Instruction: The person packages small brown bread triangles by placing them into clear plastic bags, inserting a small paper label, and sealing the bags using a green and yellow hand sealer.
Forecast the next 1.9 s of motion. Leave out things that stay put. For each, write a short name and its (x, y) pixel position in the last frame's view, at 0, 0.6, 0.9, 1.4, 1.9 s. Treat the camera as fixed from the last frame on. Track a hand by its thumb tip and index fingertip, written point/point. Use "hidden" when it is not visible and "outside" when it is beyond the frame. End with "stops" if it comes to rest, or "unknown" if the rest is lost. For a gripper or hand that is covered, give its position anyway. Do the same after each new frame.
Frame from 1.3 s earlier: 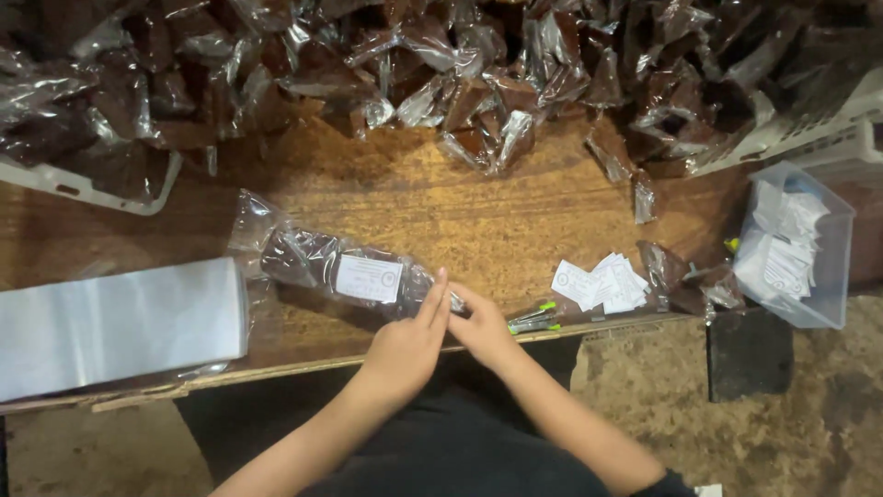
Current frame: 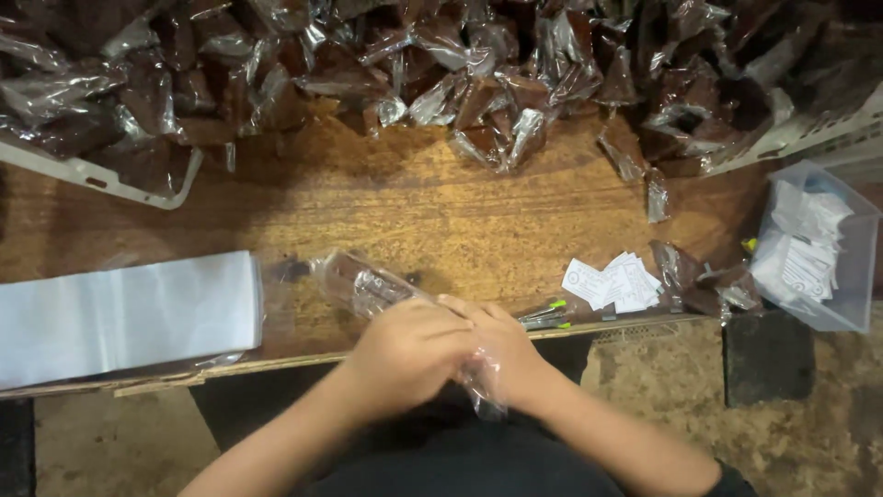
clear plastic bag of bread with label: (407, 320) (437, 290) (434, 294) (438, 312) (467, 368)
left hand: (459, 344)/(477, 354) (418, 315)/(418, 289) (429, 297)/(428, 300) (438, 294)/(441, 285) (459, 380)/(464, 364)
right hand: (436, 370)/(433, 321) (486, 318)/(475, 311) (634, 211)/(613, 216) (510, 310)/(520, 326) (488, 342)/(505, 322)

